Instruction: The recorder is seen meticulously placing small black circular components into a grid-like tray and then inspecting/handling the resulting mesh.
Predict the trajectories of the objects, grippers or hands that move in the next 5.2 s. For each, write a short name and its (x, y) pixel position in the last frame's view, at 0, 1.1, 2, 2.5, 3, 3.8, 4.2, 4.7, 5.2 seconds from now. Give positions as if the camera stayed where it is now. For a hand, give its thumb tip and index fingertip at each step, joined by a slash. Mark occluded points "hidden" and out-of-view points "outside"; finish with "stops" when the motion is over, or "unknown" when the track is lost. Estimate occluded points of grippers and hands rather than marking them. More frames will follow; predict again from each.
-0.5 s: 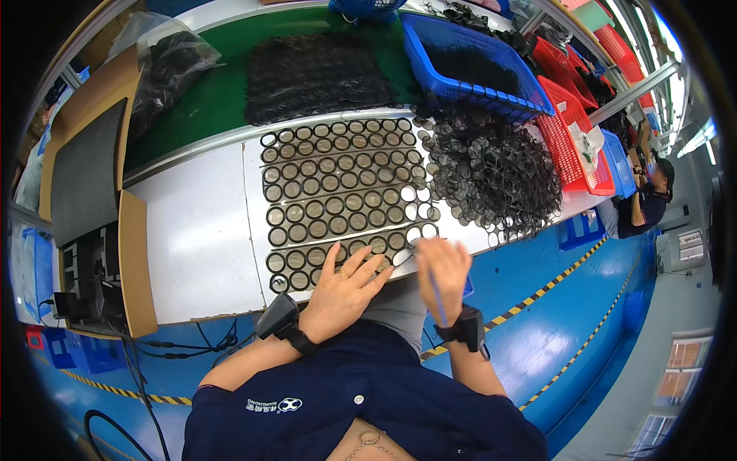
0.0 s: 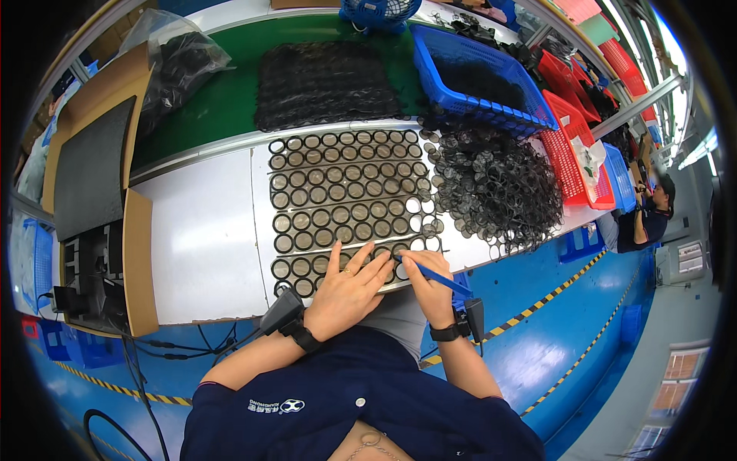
blue tweezers: (433, 274) (447, 248) (457, 230) (435, 225) (452, 222) (422, 229) (429, 228) (426, 246) (426, 249)
small dark mesh disc: (396, 207) (396, 207) (396, 207) (396, 207) (436, 181) hidden hidden hidden hidden
small dark mesh disc: (379, 210) (379, 210) (379, 210) (379, 210) (379, 210) (379, 210) (421, 184) hidden hidden
left hand: (379, 296)/(391, 263) (386, 281)/(387, 247) (388, 282)/(388, 247) unknown
right hand: (405, 261)/(404, 253) (415, 231)/(413, 223) (442, 206)/(444, 196) (401, 213)/(399, 206) (436, 198)/(439, 186) (385, 218)/(384, 211) (423, 200)/(425, 189) (389, 233)/(387, 226) (388, 237)/(386, 229)

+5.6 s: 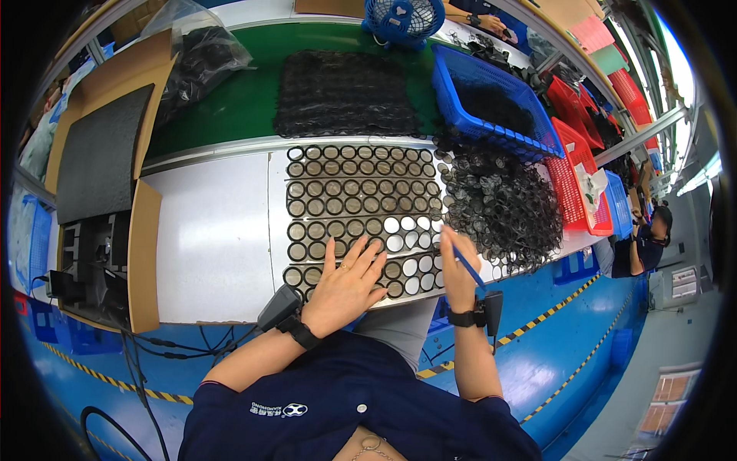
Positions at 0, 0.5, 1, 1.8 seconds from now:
blue tweezers: (465, 263) (434, 293) (409, 315) (493, 264)
left hand: (383, 291)/(383, 256) (371, 304)/(380, 278) stops
right hand: (440, 242)/(440, 232) (398, 278)/(396, 270) (394, 280)/(394, 269) (470, 241)/(466, 235)

